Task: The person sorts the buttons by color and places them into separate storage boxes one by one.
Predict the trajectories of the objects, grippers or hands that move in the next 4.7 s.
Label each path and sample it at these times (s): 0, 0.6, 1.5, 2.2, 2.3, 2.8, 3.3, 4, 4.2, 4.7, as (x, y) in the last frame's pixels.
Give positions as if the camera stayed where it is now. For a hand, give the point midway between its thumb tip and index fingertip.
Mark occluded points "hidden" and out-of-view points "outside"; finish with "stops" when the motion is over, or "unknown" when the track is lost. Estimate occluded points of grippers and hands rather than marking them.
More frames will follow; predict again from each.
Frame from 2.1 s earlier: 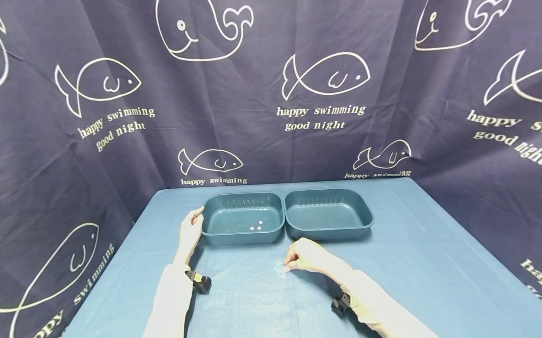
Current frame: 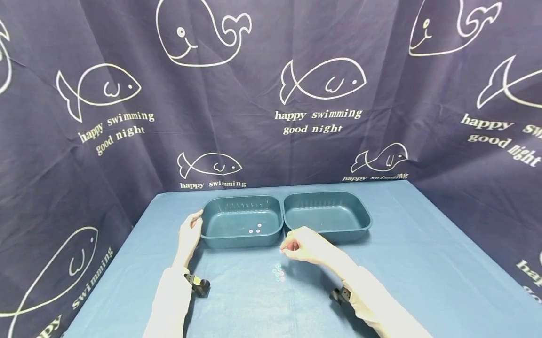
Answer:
small pink button: (282, 252) (275, 238) (270, 224) (268, 220) (268, 220) (267, 218) (264, 221) (265, 227) stops
right hand: (288, 254) (281, 240) (274, 226) (273, 222) (273, 221) (271, 220) (269, 218) (270, 218) (271, 220) (275, 226)

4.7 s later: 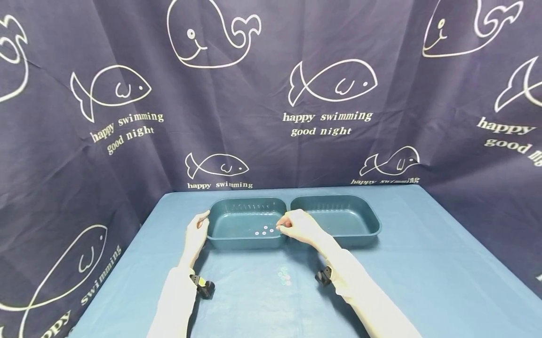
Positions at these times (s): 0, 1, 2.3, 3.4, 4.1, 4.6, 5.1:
right hand: (282, 229) (288, 247) (293, 269) (294, 278) (293, 281) (293, 280) (295, 277)

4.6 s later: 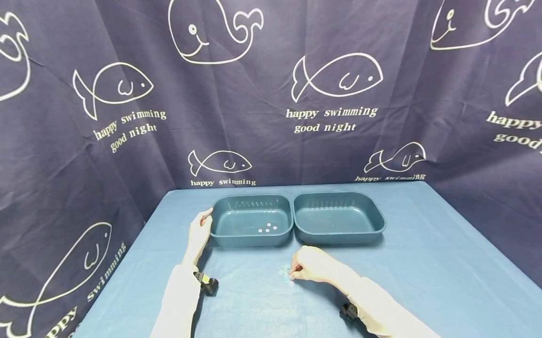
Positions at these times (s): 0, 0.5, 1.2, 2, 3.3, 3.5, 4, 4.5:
small pink button: (291, 275) (292, 273) (293, 266) (292, 253) (277, 229) (276, 228) (274, 226) (274, 224)
right hand: (297, 278) (298, 275) (298, 268) (299, 255) (282, 232) (281, 230) (279, 227) (278, 225)

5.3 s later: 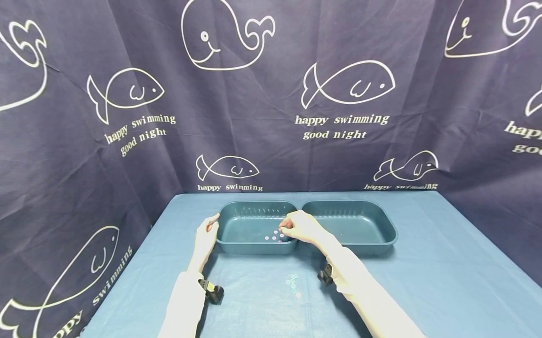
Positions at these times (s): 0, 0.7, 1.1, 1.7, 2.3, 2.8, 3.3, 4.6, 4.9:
small pink button: (280, 230) (280, 241) stops
right hand: (285, 231) (288, 233) (294, 238) (299, 251) (300, 265) (301, 275) (302, 285) (305, 301) (304, 301)

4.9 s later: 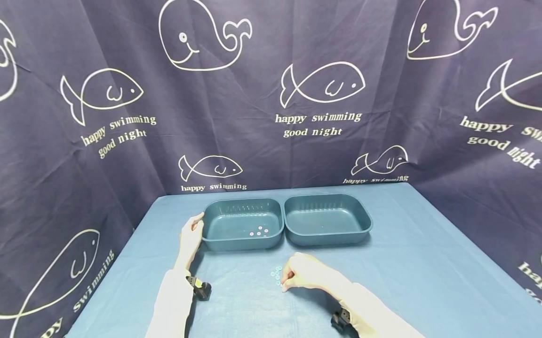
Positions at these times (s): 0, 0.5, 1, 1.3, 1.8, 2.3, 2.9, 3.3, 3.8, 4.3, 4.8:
small pink button: (282, 285) (283, 284) (285, 278) (285, 271) (279, 254) (273, 237) (267, 228) (262, 224) (256, 220) (252, 217) (249, 213)
right hand: (288, 290) (288, 288) (290, 280) (289, 272) (284, 255) (277, 238) (270, 228) (266, 224) (260, 221) (256, 217) (253, 213)

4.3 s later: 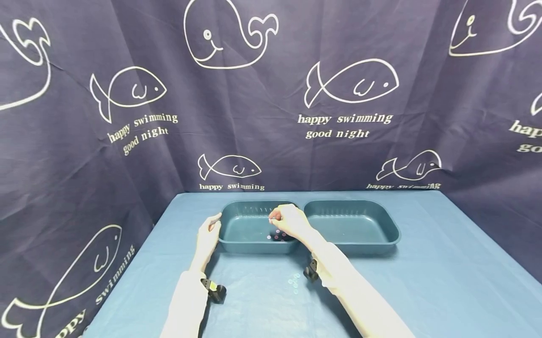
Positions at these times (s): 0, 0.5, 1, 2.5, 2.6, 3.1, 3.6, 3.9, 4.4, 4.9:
right hand: (274, 221) (272, 217) (270, 215) (282, 219) (285, 220) (296, 228) (302, 240) (303, 247) (302, 257) (303, 270)

